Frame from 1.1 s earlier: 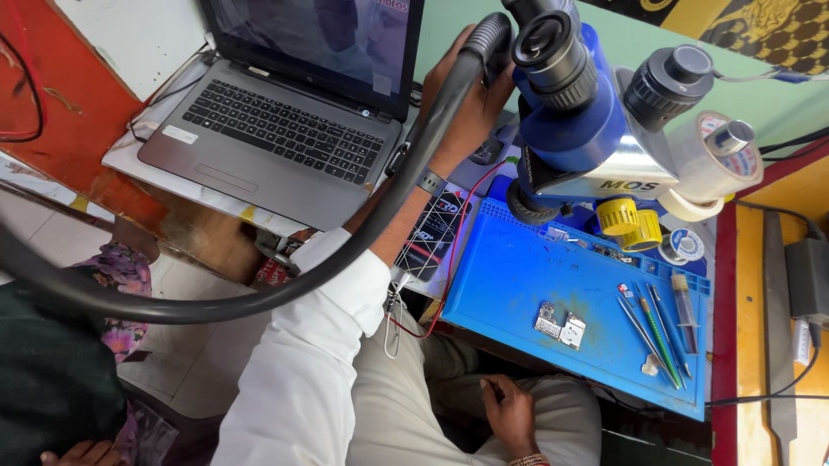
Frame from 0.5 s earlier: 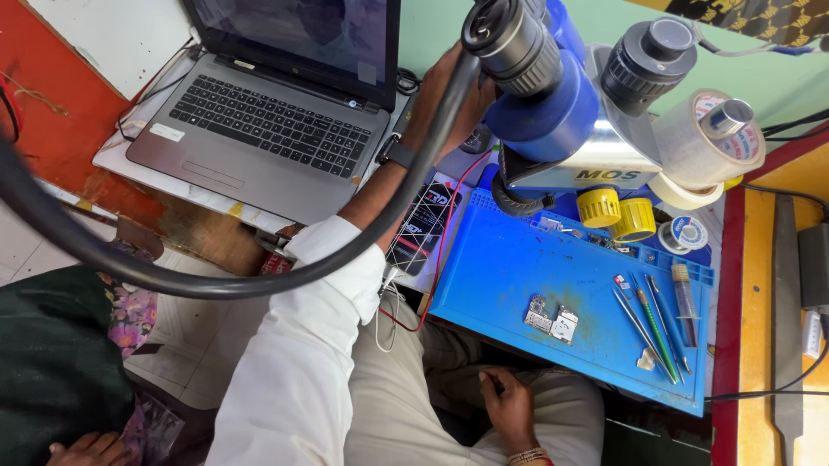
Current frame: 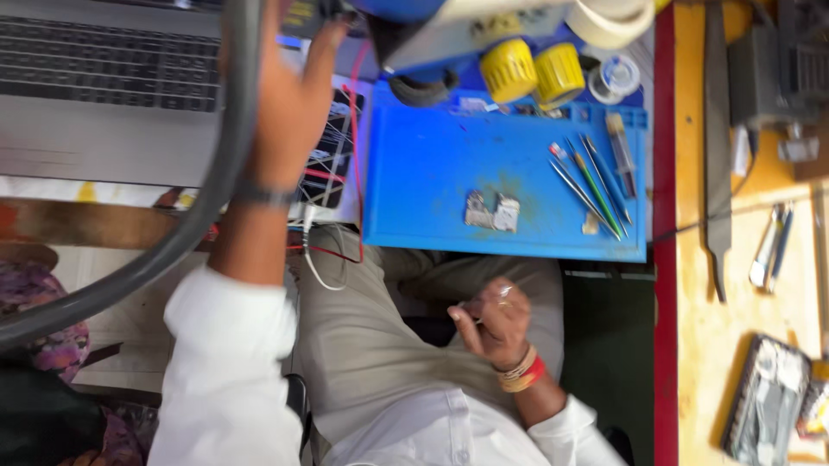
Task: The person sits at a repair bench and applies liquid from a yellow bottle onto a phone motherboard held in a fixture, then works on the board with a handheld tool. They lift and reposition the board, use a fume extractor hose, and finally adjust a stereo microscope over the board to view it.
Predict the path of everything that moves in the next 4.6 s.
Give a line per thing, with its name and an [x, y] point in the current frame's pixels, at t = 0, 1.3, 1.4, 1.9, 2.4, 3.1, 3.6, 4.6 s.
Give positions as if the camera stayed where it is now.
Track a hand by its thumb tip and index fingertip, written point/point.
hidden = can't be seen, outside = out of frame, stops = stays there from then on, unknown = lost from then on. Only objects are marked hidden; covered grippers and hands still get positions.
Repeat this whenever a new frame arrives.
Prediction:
phone motherboard: [492, 211] [475, 243] [473, 231] [470, 200] [462, 212] [462, 210] [469, 200] [484, 182]
blue stereo microscope: [447, 26] [447, 26] [447, 26] [447, 26] [447, 26] [447, 26] [447, 26] [476, 7]
right hand: [455, 298]/[473, 308] [489, 265]/[466, 242] [487, 254]/[465, 235] [541, 209]/[537, 190] [476, 252]/[494, 239] [463, 250]/[484, 220] [482, 231]/[511, 201] [498, 200]/[529, 142]

